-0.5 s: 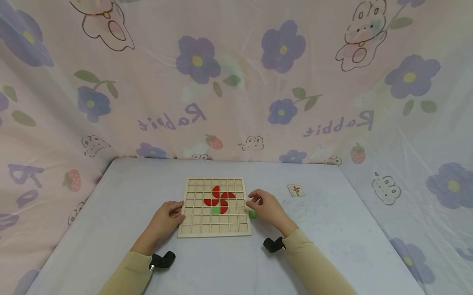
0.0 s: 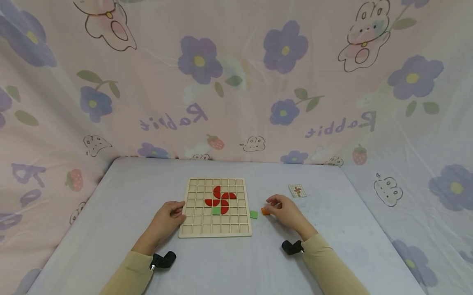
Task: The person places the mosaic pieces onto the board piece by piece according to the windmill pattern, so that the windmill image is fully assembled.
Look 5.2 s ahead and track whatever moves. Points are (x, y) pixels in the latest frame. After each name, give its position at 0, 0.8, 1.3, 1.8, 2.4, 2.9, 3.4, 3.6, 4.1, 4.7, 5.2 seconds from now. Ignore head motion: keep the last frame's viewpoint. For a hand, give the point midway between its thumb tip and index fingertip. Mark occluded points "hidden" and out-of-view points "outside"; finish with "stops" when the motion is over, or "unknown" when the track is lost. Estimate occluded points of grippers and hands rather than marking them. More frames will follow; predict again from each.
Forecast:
orange square tile: (265, 211) (265, 210) (266, 211) (262, 209) (235, 211) (218, 218) stops
right hand: (268, 207) (267, 212) (268, 213) (266, 209) (238, 210) (220, 218) (218, 220) (218, 220) (217, 220) (225, 215) (244, 209)

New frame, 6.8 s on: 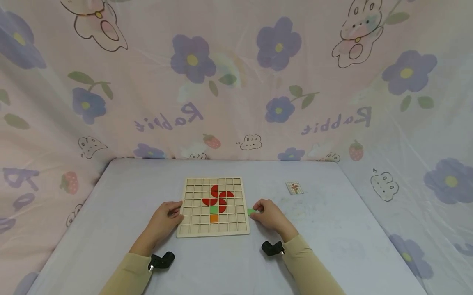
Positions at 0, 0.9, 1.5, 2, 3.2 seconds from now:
green square tile: (251, 212) (253, 210) (240, 210) (217, 222) (213, 227)
right hand: (255, 215) (258, 212) (244, 210) (220, 222) (215, 227)

